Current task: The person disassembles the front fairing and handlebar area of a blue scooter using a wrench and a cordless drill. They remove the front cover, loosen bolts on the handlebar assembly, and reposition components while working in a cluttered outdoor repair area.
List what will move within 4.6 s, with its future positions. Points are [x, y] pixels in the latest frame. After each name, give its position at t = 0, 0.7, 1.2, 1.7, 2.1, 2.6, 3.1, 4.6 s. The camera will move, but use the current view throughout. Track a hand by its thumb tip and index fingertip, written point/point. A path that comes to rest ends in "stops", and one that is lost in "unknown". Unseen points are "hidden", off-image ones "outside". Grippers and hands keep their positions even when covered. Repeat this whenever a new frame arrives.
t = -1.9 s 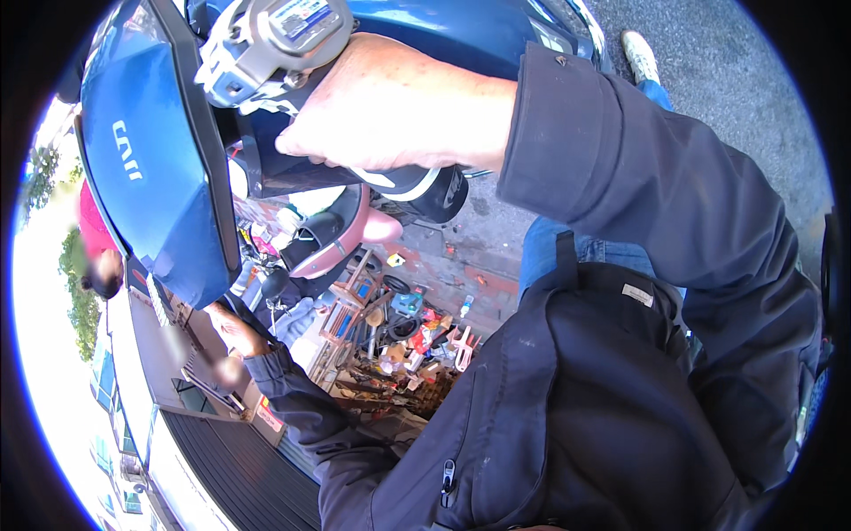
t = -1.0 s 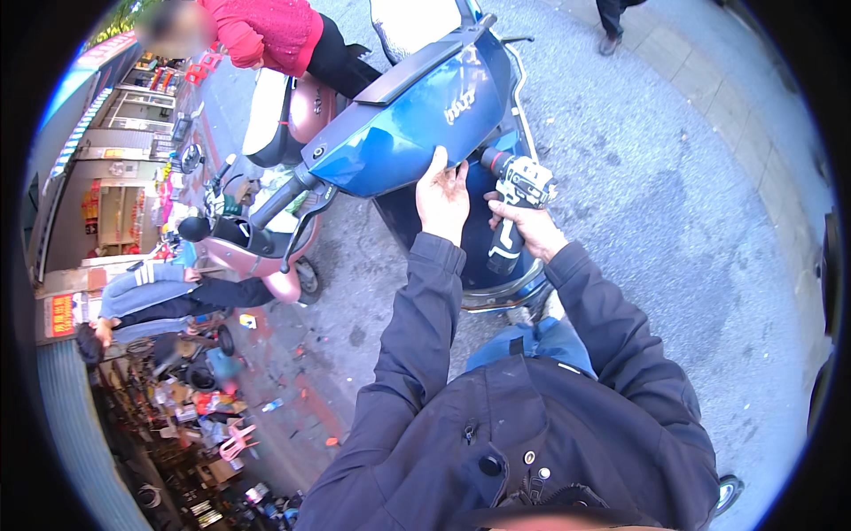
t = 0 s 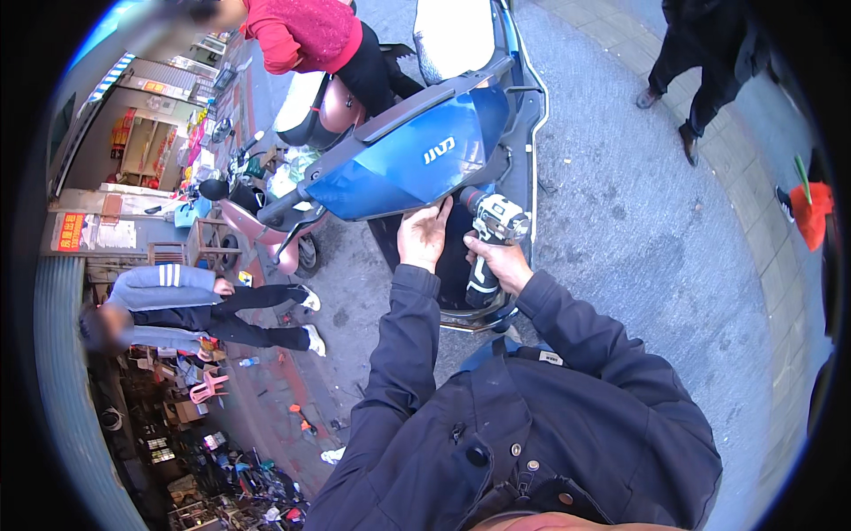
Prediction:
white and black cordless drill: [495, 223] [514, 215] [566, 206] [590, 193] [535, 186] [485, 181] hidden hidden
left hand: [432, 209]/[423, 188] [447, 191]/[455, 179] [409, 209]/[411, 186] [428, 199]/[428, 187] [444, 222]/[435, 216] [425, 241]/[425, 227] [427, 219]/[429, 201] [445, 191]/[436, 190]
right hand: [466, 241]/[468, 236] [487, 235]/[485, 231] [554, 236]/[547, 230] [600, 204]/[599, 196] [535, 185]/[524, 175] [494, 171]/[488, 165] [520, 170]/[516, 169] [490, 119]/[481, 142]

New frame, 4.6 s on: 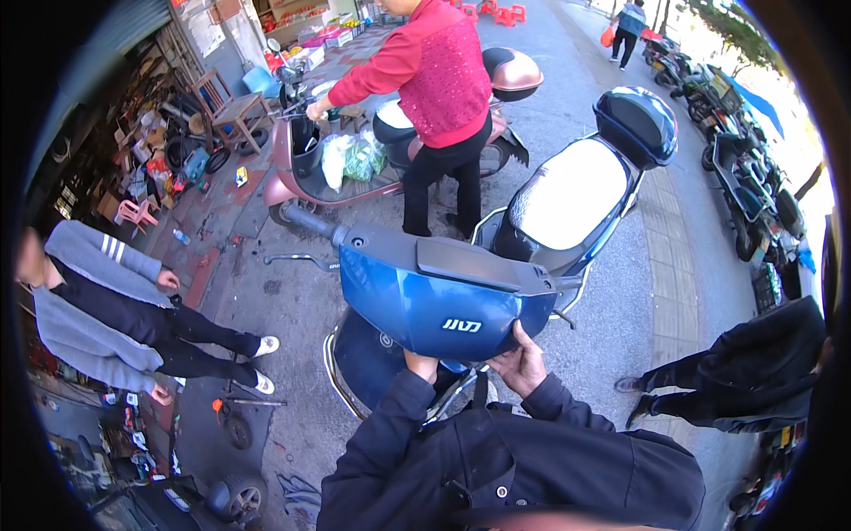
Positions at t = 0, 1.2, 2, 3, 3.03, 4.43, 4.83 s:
left hand: [436, 328]/[432, 318] [478, 378]/[479, 383] [563, 401]/[553, 391] [352, 247]/[348, 250] [353, 244]/[348, 248] [348, 245]/[348, 250] [340, 260]/[342, 263]
right hand: [519, 324]/[496, 327] [522, 308]/[491, 328] [514, 326]/[502, 330] [554, 296]/[537, 307] [556, 294]/[538, 305] [551, 284]/[530, 285] [551, 285]/[530, 284]

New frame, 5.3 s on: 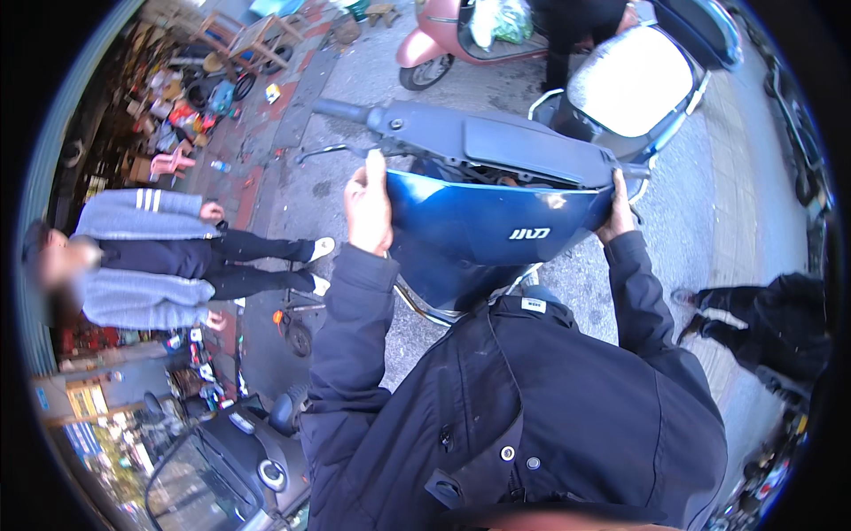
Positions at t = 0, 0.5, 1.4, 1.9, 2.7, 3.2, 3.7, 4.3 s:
blue handlebar front cover with logo: [503, 226] [526, 277] [566, 275] [574, 234] [548, 230] [536, 256] stops
left hand: [372, 154]/[386, 164] [371, 197]/[383, 213] [488, 274]/[500, 273] [544, 284]/[545, 273] [514, 276]/[508, 254] [372, 150]/[383, 122] [361, 145]/[374, 123] [300, 154]/[306, 124]
right hand: [617, 171]/[590, 174] [646, 220]/[611, 235] [581, 211]/[573, 230] [572, 210]/[565, 213] [557, 215]/[557, 227] [606, 325]/[601, 329] [566, 378]/[562, 382] [563, 251]/[565, 254]

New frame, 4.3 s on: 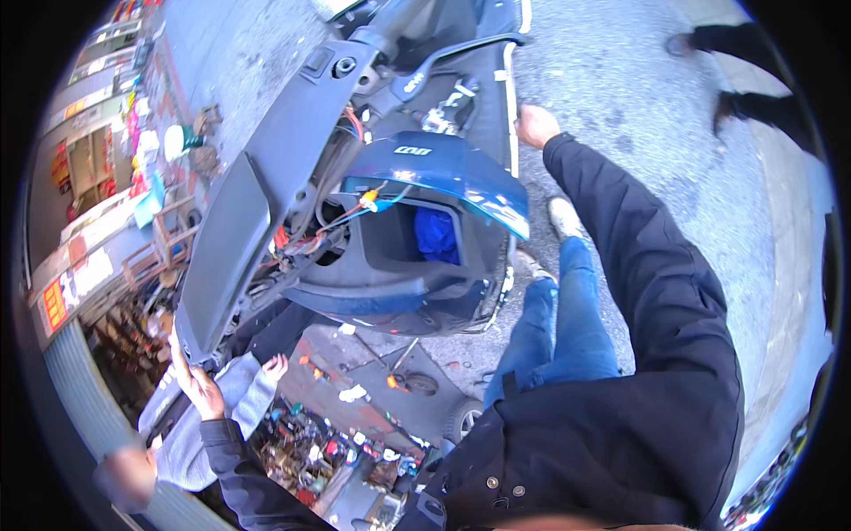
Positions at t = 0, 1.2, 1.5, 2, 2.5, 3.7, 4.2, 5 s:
white and black cordless drill: [449, 112] [641, 243] [596, 359] [487, 412] [380, 383] [325, 299] [312, 286] [308, 294]
left hand: [189, 359]/[174, 333] [194, 338]/[181, 315] [198, 285]/[178, 264] [193, 265]/[179, 231] [164, 268]/[155, 231] [148, 300]/[152, 258] [148, 297]/[150, 255] [157, 300]/[160, 266]
right hand: [515, 120]/[522, 120] [631, 255]/[641, 248] [580, 353]/[582, 352] [468, 397]/[474, 389] [363, 381]/[358, 377] [314, 324]/[309, 320] [296, 311]/[292, 299] [299, 315]/[294, 301]

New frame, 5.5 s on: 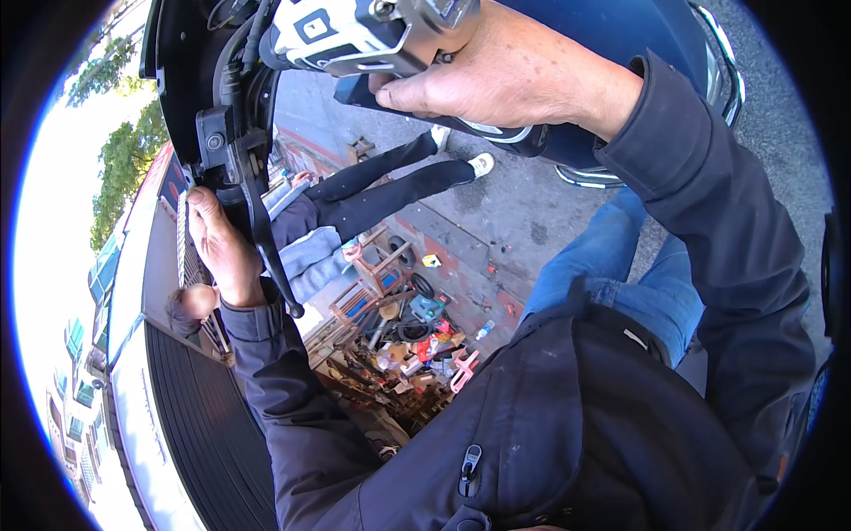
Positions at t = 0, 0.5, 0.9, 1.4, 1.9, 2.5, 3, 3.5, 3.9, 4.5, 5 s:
white and black cordless drill: [372, 37] [376, 37] [408, 34] [425, 34] [435, 19] [457, 14] [461, 10] [467, 4] [463, 4] [447, 14] [473, 23]
left hand: [192, 195]/[211, 172] [197, 191]/[216, 173] [207, 186]/[217, 166] [218, 174]/[222, 154] [252, 220]/[247, 203] [333, 61]/[305, 72] [317, 52]/[295, 60] [334, 37]/[325, 43] [327, 37]/[320, 50] [304, 50]/[286, 67] [283, 56]/[292, 61]
right hand: [396, 89]/[329, 63] [390, 89]/[330, 59] [388, 103]/[390, 96] [394, 103]/[394, 104] [406, 95]/[395, 89] [425, 81]/[414, 75] [434, 81]/[429, 72] [444, 78]/[433, 65] [439, 78]/[430, 68] [423, 93]/[411, 85] [435, 99]/[424, 83]

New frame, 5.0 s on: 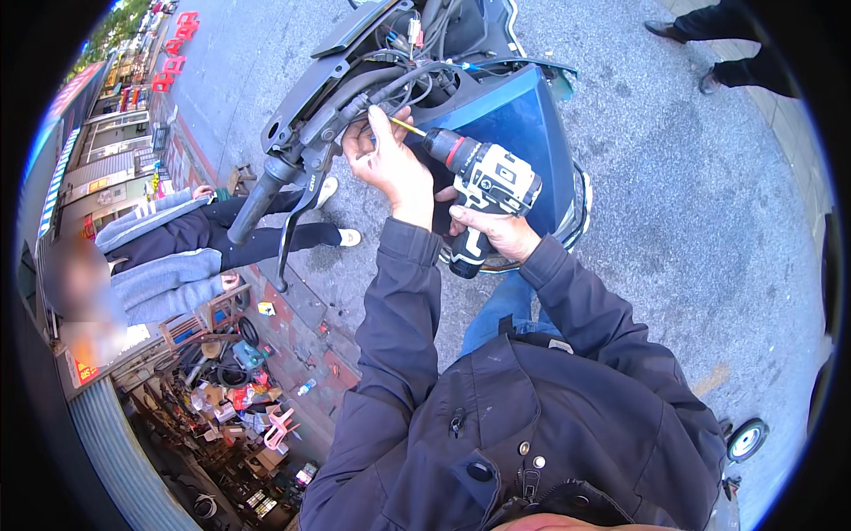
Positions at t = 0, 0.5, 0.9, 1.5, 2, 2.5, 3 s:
white and black cordless drill: [492, 183] [495, 184] [490, 199] [518, 281] [456, 292] [385, 271] [390, 223]
left hand: [374, 112]/[364, 114] [368, 109]/[366, 112] [366, 112]/[367, 110] [408, 248]/[420, 247] [367, 265]/[375, 262] [330, 276]/[336, 274] [369, 186]/[372, 186]
right hand: [454, 209]/[444, 194] [463, 215]/[456, 186] [472, 220]/[466, 204] [511, 304]/[502, 290] [454, 313]/[444, 295] [379, 291]/[387, 277] [379, 240]/[393, 237]

